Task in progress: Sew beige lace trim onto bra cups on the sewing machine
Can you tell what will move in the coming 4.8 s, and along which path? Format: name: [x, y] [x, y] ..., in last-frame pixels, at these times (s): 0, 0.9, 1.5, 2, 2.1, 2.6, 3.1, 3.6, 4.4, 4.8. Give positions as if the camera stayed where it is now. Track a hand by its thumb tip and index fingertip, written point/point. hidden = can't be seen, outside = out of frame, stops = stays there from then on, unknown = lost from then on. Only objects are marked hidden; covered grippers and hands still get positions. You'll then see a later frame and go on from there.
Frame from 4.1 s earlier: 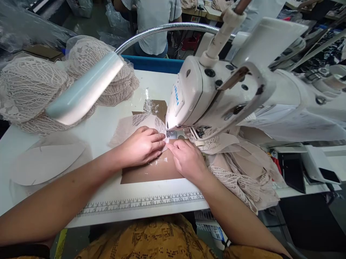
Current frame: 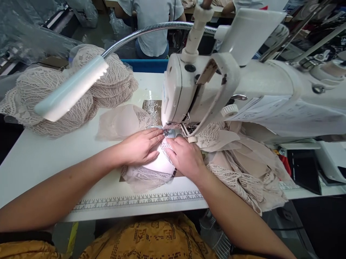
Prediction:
beige lace-covered bra cup: [151, 164] [146, 157] [144, 152] [143, 150] [143, 149] [144, 145] [146, 140] [145, 137] stops
left hand: [158, 152]/[164, 135] [156, 150]/[161, 143] [160, 152]/[168, 146] [158, 152]/[167, 142] [159, 151]/[166, 141] [157, 147]/[166, 140] [159, 143]/[166, 137] [157, 149]/[162, 140] [156, 146]/[153, 149] [155, 149]/[156, 145]
right hand: [168, 148]/[166, 140] [174, 148]/[164, 145] [177, 144]/[168, 139] [174, 146]/[165, 140] [173, 145]/[165, 139] [173, 145]/[166, 140] [173, 146]/[165, 141] [175, 146]/[165, 140] stops

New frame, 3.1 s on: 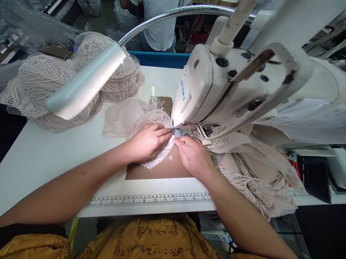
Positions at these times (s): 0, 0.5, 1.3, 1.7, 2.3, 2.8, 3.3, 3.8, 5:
left hand: [167, 142]/[173, 136] [164, 148]/[169, 139] [163, 145]/[160, 148] [163, 148]/[163, 144] [159, 153]/[171, 145] [163, 153]/[171, 140] [161, 156]/[169, 147] [159, 159]/[170, 153] [162, 153]/[173, 146]
right hand: [181, 145]/[171, 140] [183, 146]/[172, 140] [183, 147]/[173, 142] [183, 148]/[171, 142] [183, 149]/[172, 143] [183, 146]/[173, 139] [181, 152]/[169, 147] [181, 154]/[170, 153] [181, 158]/[171, 157]

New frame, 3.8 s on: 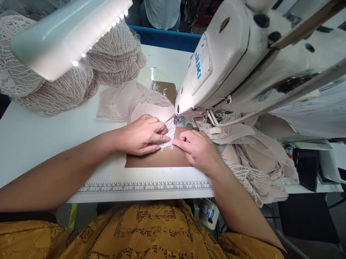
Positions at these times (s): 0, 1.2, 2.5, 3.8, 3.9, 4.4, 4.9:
beige lace-covered bra cup: [152, 120] [152, 121] [150, 118] [147, 130] [147, 130] [149, 127] [149, 124]
left hand: [161, 147]/[172, 142] [164, 142]/[175, 135] [161, 129]/[173, 125] [167, 144]/[173, 136] [167, 144]/[174, 135] [168, 139]/[174, 129] [168, 137]/[173, 127]
right hand: [182, 143]/[171, 142] [182, 148]/[172, 146] [186, 136]/[175, 128] [182, 147]/[174, 143] [181, 148]/[174, 146] [179, 147]/[175, 143] [177, 148]/[176, 146]

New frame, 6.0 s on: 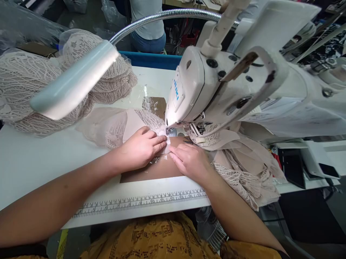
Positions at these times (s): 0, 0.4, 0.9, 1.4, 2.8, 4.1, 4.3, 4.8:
beige lace-covered bra cup: [143, 132] [142, 129] [139, 125] [133, 122] [144, 187] [141, 192] [141, 193] [147, 192]
small dark thread snips: [190, 144] [190, 144] [190, 144] [189, 143] [184, 152] [159, 158] [162, 155] [173, 161]
left hand: [159, 149]/[167, 143] [156, 143]/[165, 136] [156, 141]/[162, 131] [152, 135]/[156, 128] [152, 157]/[157, 147] [158, 164]/[146, 169] [159, 163]/[153, 168] [136, 161]/[147, 146]
right hand: [172, 152]/[168, 148] [172, 148]/[167, 143] [181, 147]/[180, 148] [203, 147]/[195, 144] [170, 159]/[167, 150] [157, 160]/[154, 158] [159, 156]/[157, 154] [163, 162]/[167, 165]

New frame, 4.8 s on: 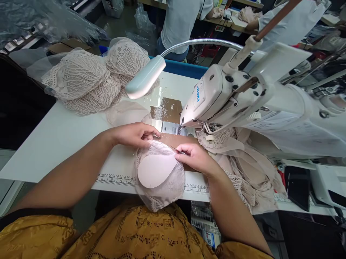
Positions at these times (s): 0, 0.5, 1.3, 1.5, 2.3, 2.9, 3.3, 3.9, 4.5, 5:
beige lace-covered bra cup: [128, 115] [128, 115] [128, 115] [128, 115] [135, 124] [135, 152] [131, 156] [136, 160] [138, 163] [136, 158]
beige lace-covered bra cup: [158, 171] [163, 175] [163, 173] [164, 174] [154, 181] [173, 180] stops
small dark thread snips: [183, 153] [178, 148] [176, 146] [175, 149] [174, 144] [173, 140] [170, 141] [166, 140] [165, 142] [168, 138]
left hand: [152, 147]/[162, 138] [155, 146]/[154, 140] [172, 149]/[173, 151] [172, 152]/[172, 155] [147, 121]/[149, 108] [156, 132]/[154, 135] [157, 143]/[159, 139] [161, 143]/[159, 148] [160, 148]/[161, 149] [148, 142]/[148, 142]
right hand: [174, 153]/[176, 157] [168, 149]/[171, 153] [175, 149]/[172, 145] [172, 151]/[168, 148] [158, 166]/[156, 167] [163, 144]/[164, 138] [160, 142]/[163, 146] [165, 144]/[162, 139] [160, 145]/[161, 138] [161, 140]/[160, 143]

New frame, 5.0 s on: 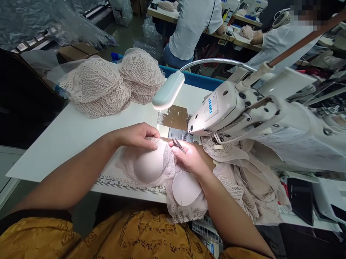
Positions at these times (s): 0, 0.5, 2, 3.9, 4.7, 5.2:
beige lace-covered bra cup: [149, 163] [151, 164] [150, 174] hidden hidden hidden
small dark thread snips: [177, 145] [180, 146] [193, 161] [281, 192] outside [217, 179]
loose beige lace and mesh piece: hidden hidden hidden [235, 190] [291, 230] [128, 185]
left hand: [158, 147]/[158, 147] [170, 151]/[168, 151] [162, 163]/[163, 154] [147, 162]/[158, 154] [256, 237]/[247, 237] [115, 183]/[125, 176]
right hand: [170, 147]/[169, 149] [173, 147]/[171, 144] [185, 164]/[187, 156] [274, 188]/[280, 178] [323, 238]/[321, 233] [210, 179]/[199, 168]

